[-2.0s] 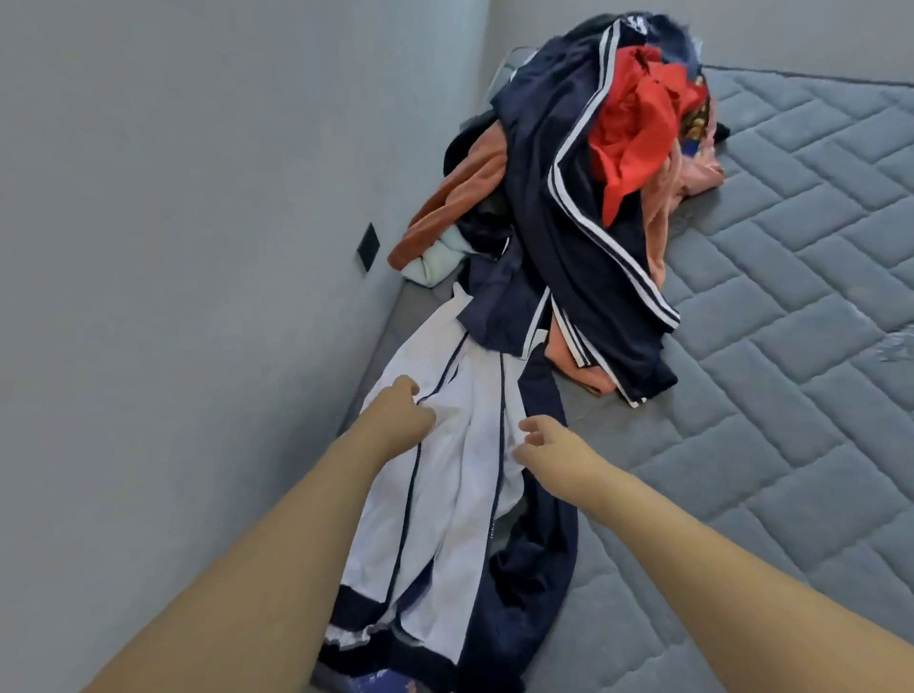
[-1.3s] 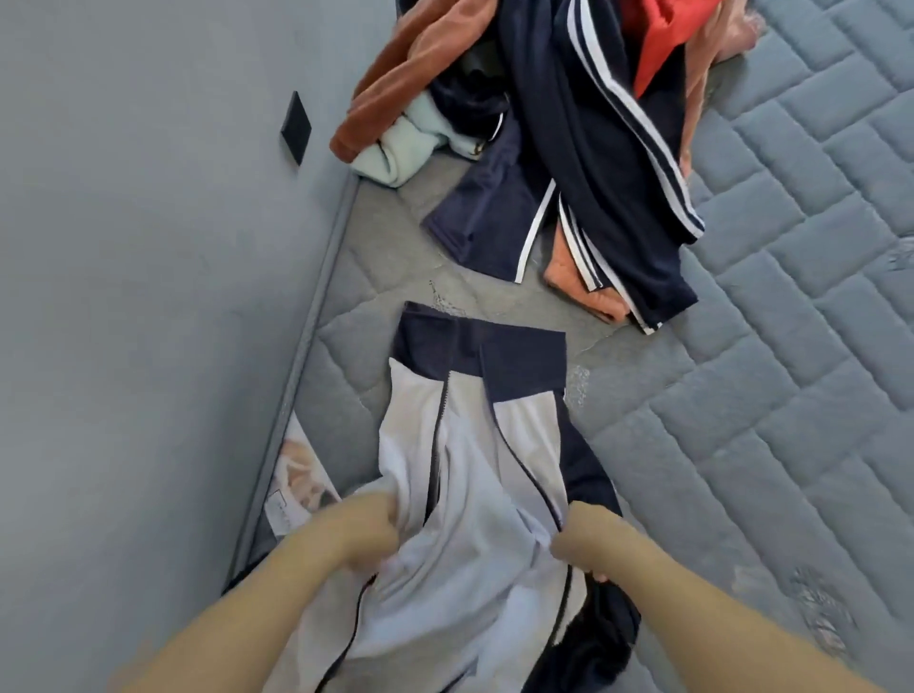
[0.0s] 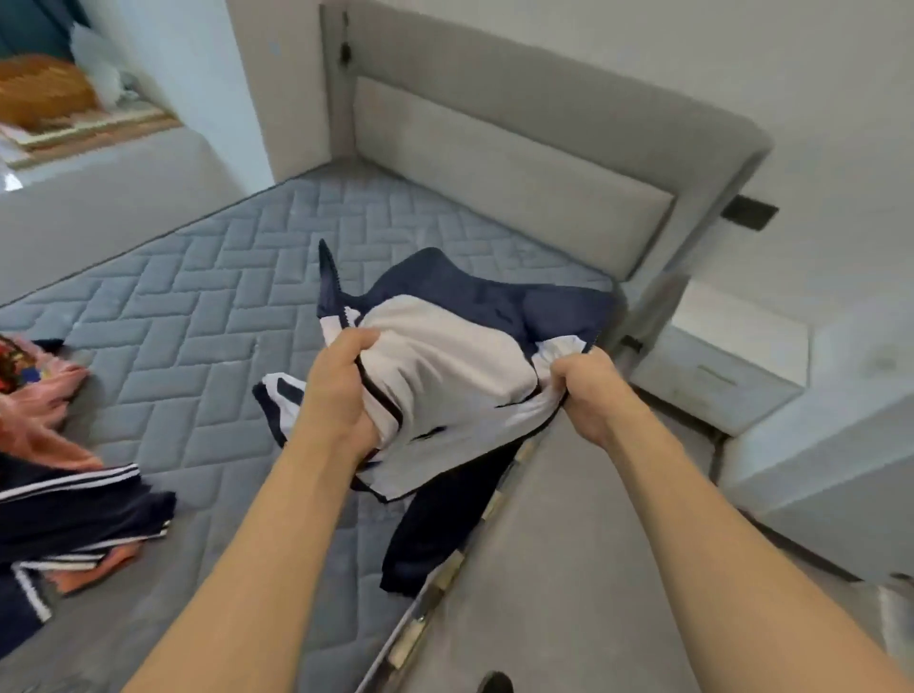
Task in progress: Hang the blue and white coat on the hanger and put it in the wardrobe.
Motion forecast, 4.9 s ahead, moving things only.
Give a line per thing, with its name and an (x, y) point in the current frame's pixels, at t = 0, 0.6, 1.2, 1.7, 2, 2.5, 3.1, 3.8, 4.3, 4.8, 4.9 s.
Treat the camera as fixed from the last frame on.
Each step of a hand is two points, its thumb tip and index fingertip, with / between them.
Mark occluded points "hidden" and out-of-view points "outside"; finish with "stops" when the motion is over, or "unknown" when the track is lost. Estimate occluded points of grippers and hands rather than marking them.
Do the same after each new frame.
navy and white zip coat: (450, 379) (862, 376) outside outside outside outside outside outside outside outside outside
left hand: (384, 339)/(399, 329) outside outside outside outside outside outside outside outside outside outside
right hand: (551, 386)/(544, 361) outside outside outside outside outside outside outside unknown

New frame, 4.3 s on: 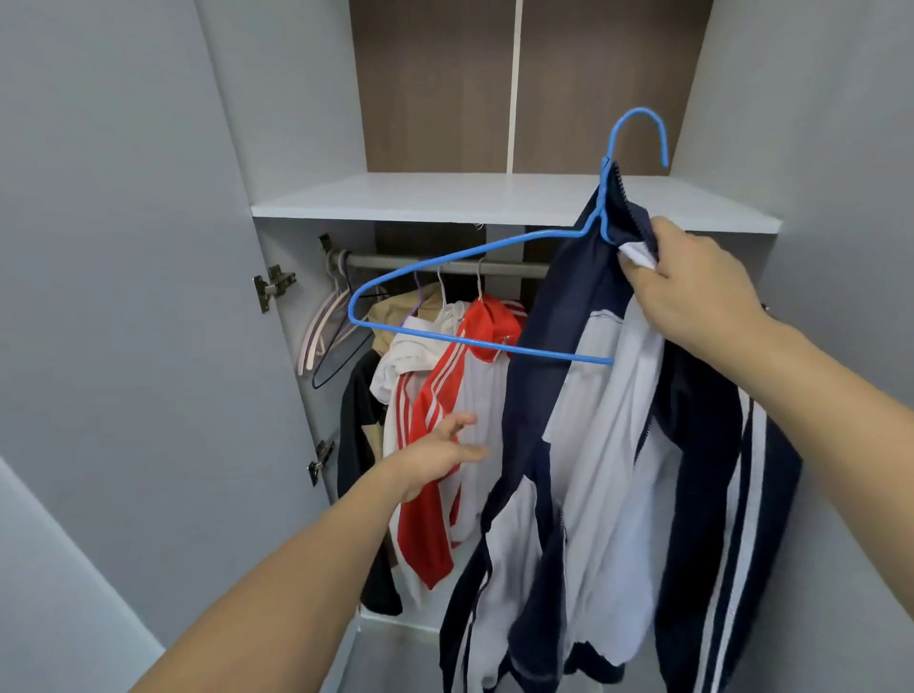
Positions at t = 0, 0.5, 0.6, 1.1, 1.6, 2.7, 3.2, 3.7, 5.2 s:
navy and white zip coat: (607, 464) (607, 488) (579, 486) (505, 471) (498, 442) (490, 408) (505, 404) (492, 399) (476, 484)
blue clothes hanger: (586, 279) (601, 338) (593, 349) (539, 343) (537, 283) (506, 290) (519, 307) hidden hidden
left hand: (486, 453)/(483, 426) (461, 439)/(468, 430) (432, 404)/(437, 398) (409, 317)/(410, 321) (424, 335)/(474, 280) (485, 312)/(488, 307) (499, 326)/(499, 321) (510, 447)/(510, 420) (499, 557)/(501, 545)
right hand: (626, 250)/(648, 263) (642, 304)/(675, 305) (637, 330)/(666, 327) (587, 331)/(604, 321) (562, 300)/(554, 272) (542, 319)/(530, 316) (541, 351)/(540, 355) (539, 442)/(540, 454) (533, 557)/(530, 554)

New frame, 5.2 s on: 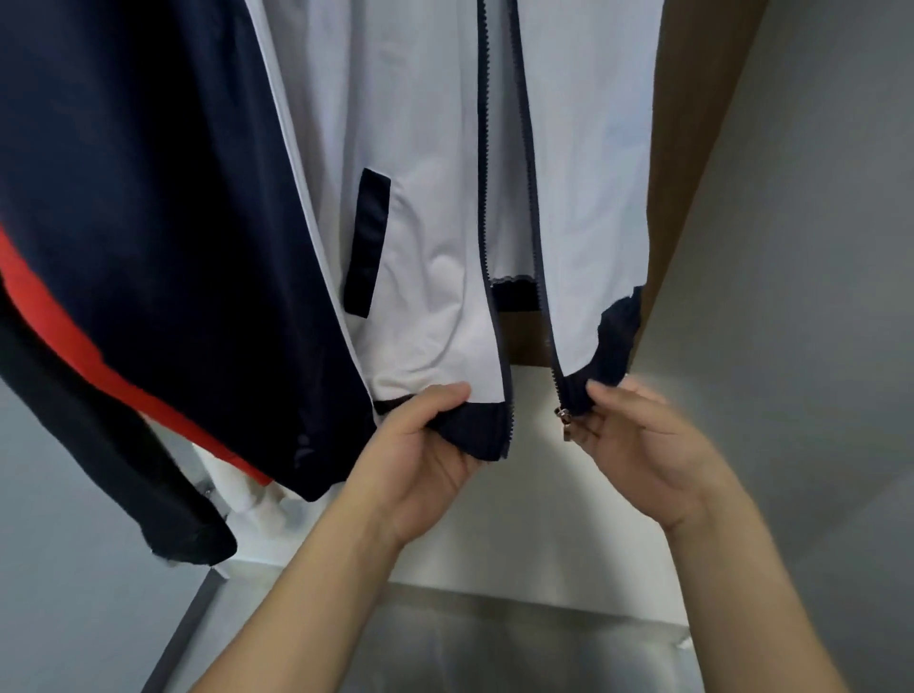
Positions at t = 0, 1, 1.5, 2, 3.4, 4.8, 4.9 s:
navy and white zip coat: (400, 171) (400, 238) (407, 247) (407, 253) (420, 229) (427, 224) (427, 223)
left hand: (478, 393)/(486, 373) (481, 353)/(475, 340) (488, 359)/(473, 351) (489, 375)/(493, 380) (485, 363)/(479, 390) (467, 359)/(467, 375) (475, 359)/(475, 377)
right hand: (582, 392)/(572, 382) (527, 383)/(523, 393) (510, 374)/(506, 383) (514, 380)/(507, 389) (542, 363)/(546, 391) (523, 390)/(527, 398) (530, 387)/(528, 398)

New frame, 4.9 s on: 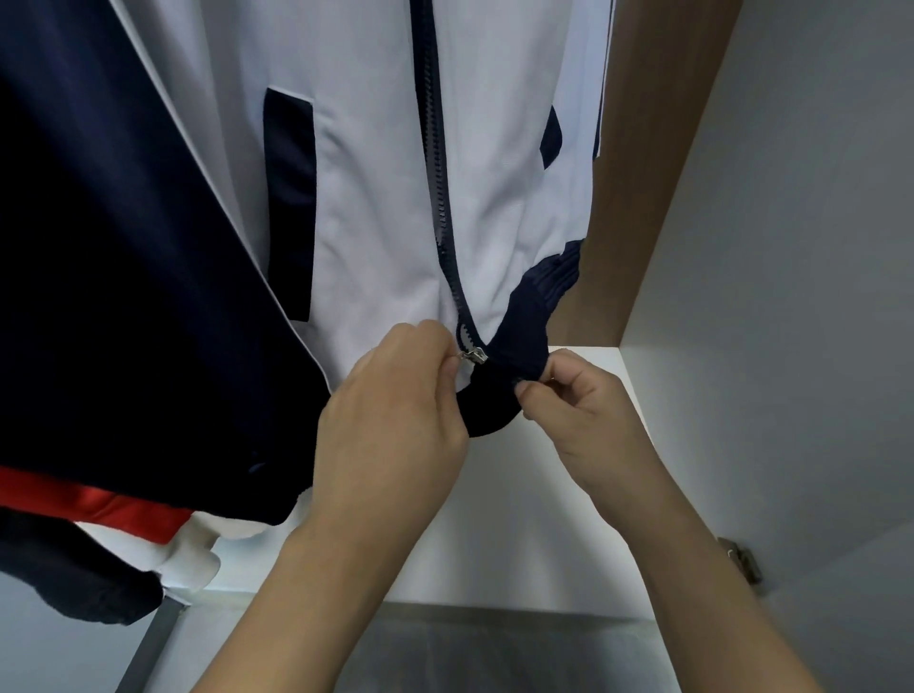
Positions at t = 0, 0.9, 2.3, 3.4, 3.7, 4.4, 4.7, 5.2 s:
navy and white zip coat: (364, 171) outside hidden hidden hidden hidden hidden hidden
left hand: (441, 354)/(442, 377) (489, 229)/(503, 217) outside unknown
right hand: (514, 383)/(513, 396) (547, 322)/(594, 258) (521, 7)/(585, 35) outside outside outside outside outside

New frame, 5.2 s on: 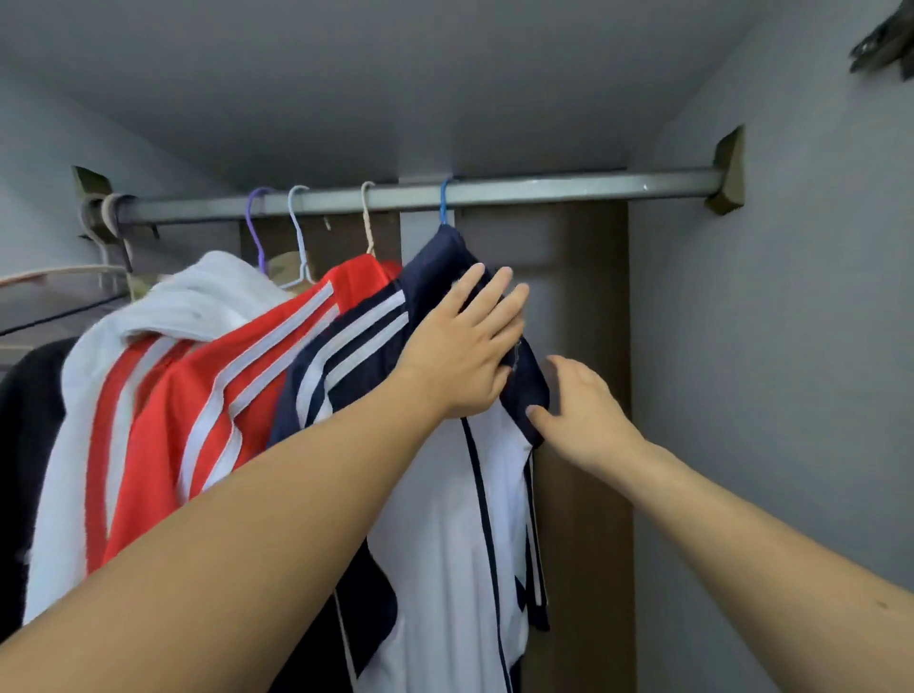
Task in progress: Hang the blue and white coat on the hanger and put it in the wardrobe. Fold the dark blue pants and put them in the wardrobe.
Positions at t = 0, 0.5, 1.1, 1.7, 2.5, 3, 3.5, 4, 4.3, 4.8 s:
navy and white zip coat: (436, 493) (226, 160) (226, 160) (226, 160) hidden hidden hidden hidden hidden hidden
left hand: (512, 358)/(516, 304) (527, 100)/(503, 87) outside unknown
right hand: (531, 404)/(542, 364) (594, 142)/(609, 136) unknown

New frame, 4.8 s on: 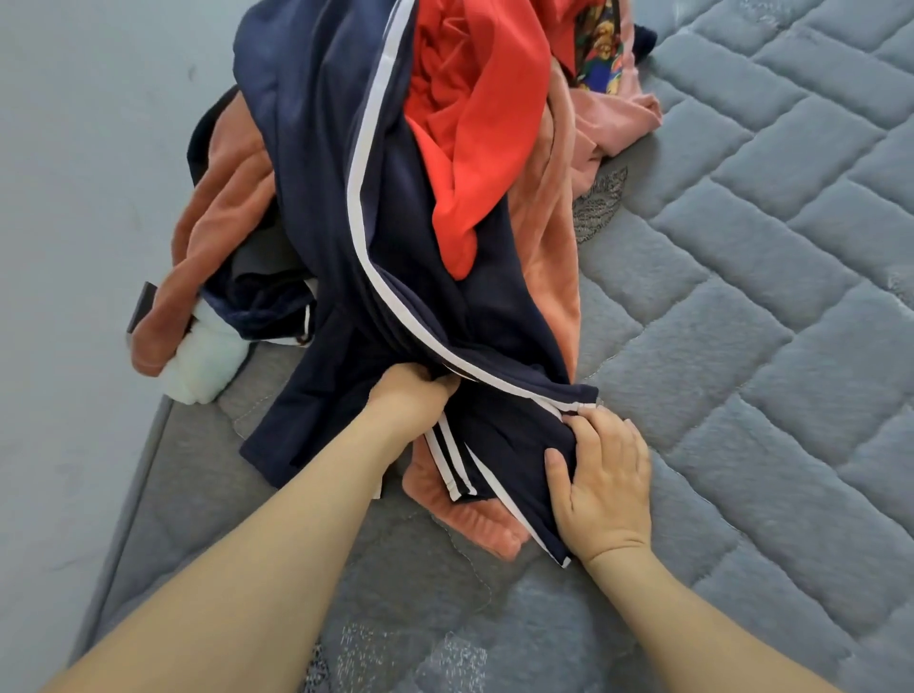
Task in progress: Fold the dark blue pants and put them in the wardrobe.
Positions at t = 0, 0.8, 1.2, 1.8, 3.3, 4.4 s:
dark blue pants with white side stripes: (393, 272) (408, 332) (492, 590) outside outside outside
left hand: (455, 372)/(447, 380) (393, 568)/(381, 468) outside outside outside outside
right hand: (558, 445)/(573, 415) (578, 539)/(591, 536) outside outside outside outside

